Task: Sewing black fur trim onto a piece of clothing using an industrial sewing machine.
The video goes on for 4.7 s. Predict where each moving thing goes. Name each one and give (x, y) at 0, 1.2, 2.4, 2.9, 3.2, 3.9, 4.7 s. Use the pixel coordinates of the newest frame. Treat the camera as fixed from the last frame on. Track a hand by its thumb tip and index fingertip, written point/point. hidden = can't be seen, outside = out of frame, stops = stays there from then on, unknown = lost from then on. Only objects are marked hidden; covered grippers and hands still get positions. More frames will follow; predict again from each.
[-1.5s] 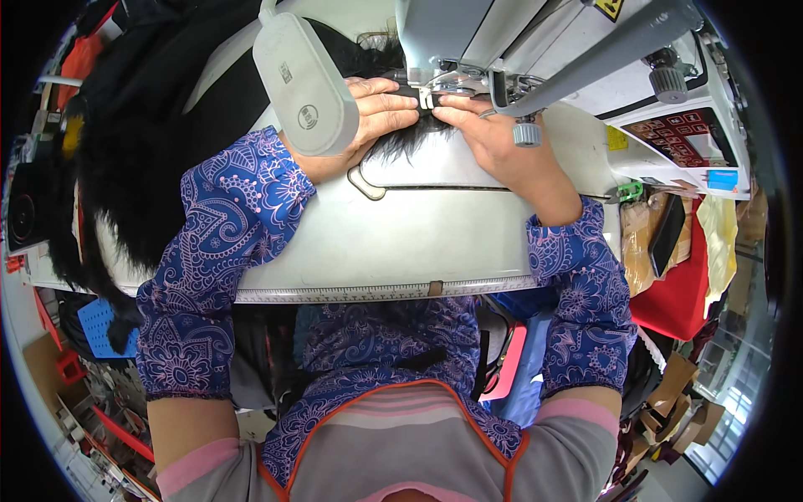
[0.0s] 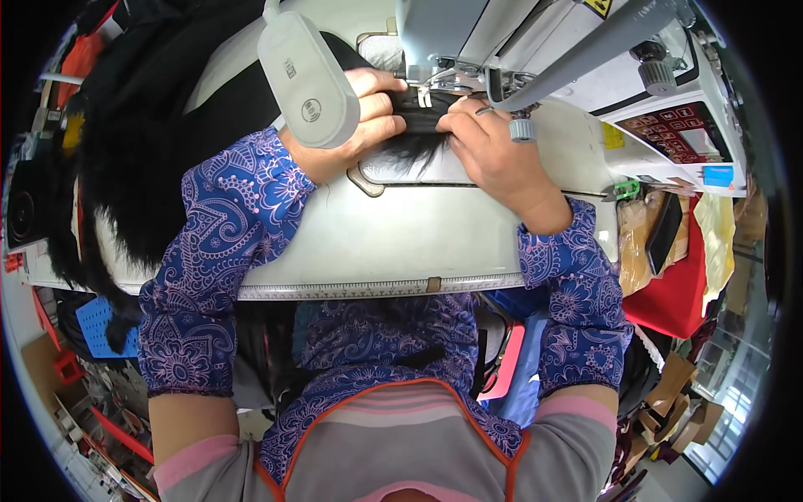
left hand: (375, 132)/(399, 120) (383, 134)/(402, 125) (377, 124)/(392, 110) (381, 140)/(397, 130) (380, 135)/(401, 120) (383, 128)/(411, 103) (389, 123)/(410, 98)
right hand: (454, 139)/(446, 127) (451, 144)/(434, 133) (458, 148)/(434, 140) (456, 148)/(428, 133) (460, 144)/(431, 129) (472, 133)/(437, 115) (471, 123)/(439, 106)

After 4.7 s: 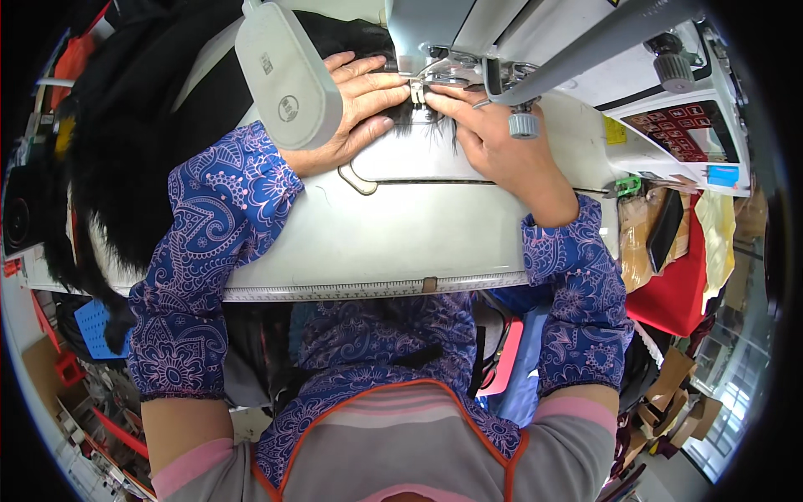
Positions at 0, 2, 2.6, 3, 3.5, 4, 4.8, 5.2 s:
black garment with fur-trimmed sleeves: (157, 107) (156, 114) (158, 108) (154, 108) (155, 110) (158, 104) (151, 119) (131, 218)
left hand: (382, 117)/(404, 91) (365, 159)/(384, 149) (366, 132)/(386, 119) (365, 138)/(389, 129) (370, 136)/(399, 113) (369, 131)/(401, 101) (373, 124)/(404, 97) (294, 50)/(282, 37)
right hand: (468, 116)/(434, 99) (449, 153)/(427, 144) (454, 139)/(429, 125) (457, 143)/(432, 133) (469, 129)/(441, 118) (476, 117)/(443, 105) (479, 110)/(448, 100) (544, 94)/(545, 78)

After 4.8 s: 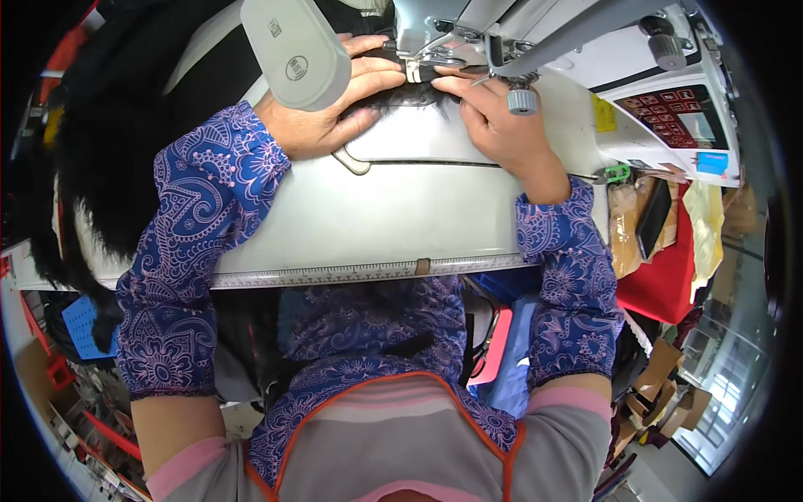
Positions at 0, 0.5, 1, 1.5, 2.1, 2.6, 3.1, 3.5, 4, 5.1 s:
black garment with fur-trimmed sleeves: (144, 88) (118, 197) (162, 136) (123, 139) (135, 95) stops
short black fur trim strip: hidden hidden hidden (509, 120) (448, 163) (423, 225) (402, 198) (405, 210) (406, 230) (364, 230)
left hand: (364, 103)/(396, 77) (287, 31)/(275, 18) (323, 31)/(313, 15) (294, 43)/(267, 55) (433, 213)/(442, 182) (411, 194)/(412, 172) (384, 170)/(393, 162) (388, 182)/(396, 171) (391, 200)/(396, 181) (332, 136)/(355, 137)
right hand: (470, 92)/(439, 81) (534, 81)/(535, 66) (602, 44)/(594, 32) (556, 146)/(545, 123) (483, 210)/(473, 184) (441, 186)/(434, 169) (435, 186)/(430, 175) (438, 183)/(436, 178) (417, 202)/(417, 180) (441, 177)/(432, 153)

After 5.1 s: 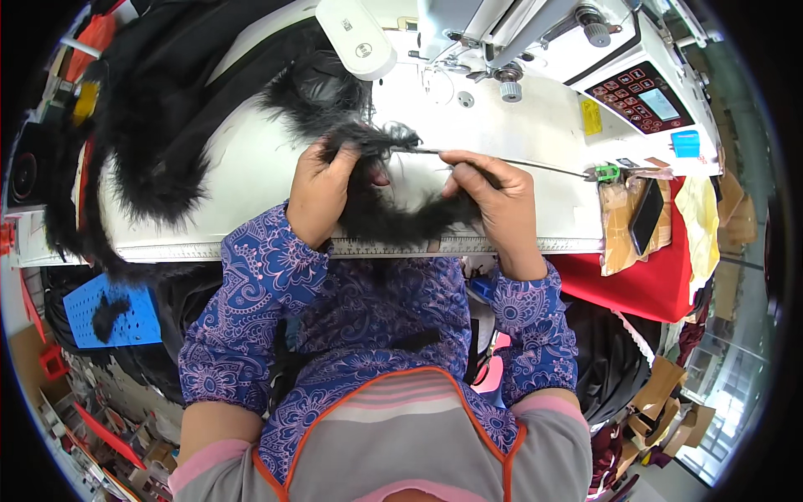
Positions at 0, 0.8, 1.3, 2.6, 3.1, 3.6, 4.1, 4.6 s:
short black fur trim strip: (383, 216) (421, 186) (409, 160) (422, 141) (423, 137) (426, 128) (427, 125) (420, 184)
left hand: (360, 133)/(378, 136) (398, 142)/(399, 111) (401, 117)/(407, 101) (411, 96)/(411, 84) (411, 89)/(410, 77) (416, 80)/(408, 68) (416, 82)/(408, 72) (419, 130)/(420, 119)
right hand: (450, 171)/(442, 151) (436, 147)/(433, 130) (427, 121)/(424, 106) (437, 101)/(435, 84) (432, 99)/(434, 87) (429, 85)/(436, 83) (434, 89)/(440, 79) (435, 142)/(438, 126)

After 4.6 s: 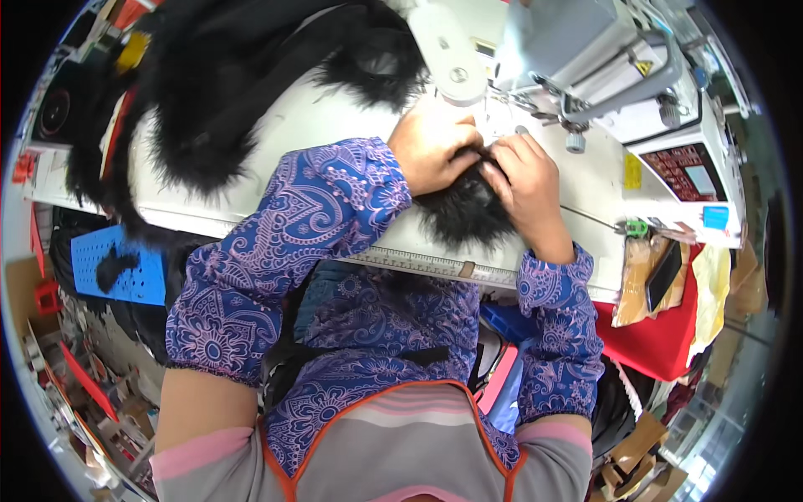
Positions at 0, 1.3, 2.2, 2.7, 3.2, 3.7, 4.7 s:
black garment with fur-trimmed sleeves: (238, 63) (229, 86) (242, 91) (241, 89) (245, 87) (236, 91) (238, 94)
short black fur trim strip: (464, 207) (387, 264) (398, 257) (389, 249) (426, 185) (371, 182) (390, 169)
left hand: (474, 154)/(477, 144) (369, 220)/(395, 198) (349, 238)/(361, 212) (344, 219)/(366, 174) (347, 205)/(333, 168) (319, 153)/(346, 141) (389, 219)/(404, 188)
right hand: (486, 169)/(492, 154) (416, 263)/(413, 242) (441, 253)/(447, 240) (439, 236)/(425, 213) (477, 221)/(465, 181) (407, 215)/(416, 192) (430, 199)/(431, 184)

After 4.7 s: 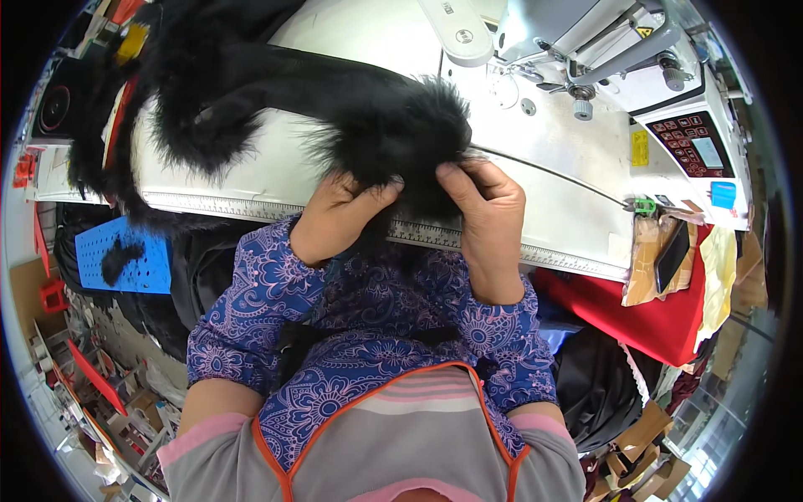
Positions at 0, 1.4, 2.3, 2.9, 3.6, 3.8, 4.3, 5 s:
black garment with fur-trimmed sleeves: (241, 73) (231, 72) outside outside (266, 3) (264, 4) outside (274, 0)
short black fur trim strip: (395, 141) (405, 160) (388, 109) (430, 116) (478, 101) (471, 93) (464, 89) (477, 95)
left hand: (395, 190)/(409, 160) (385, 178)/(396, 149) outside (415, 114)/(421, 85) (468, 78)/(490, 49) (421, 62)/(432, 33) (429, 45)/(450, 26) (437, 90)/(456, 82)
right hand: (436, 169)/(436, 154) (417, 169)/(419, 133) (426, 139)/(417, 124) (437, 149)/(436, 128) (510, 130)/(508, 111) (507, 125)/(502, 110) (483, 139)/(482, 109) (490, 135)/(495, 112)

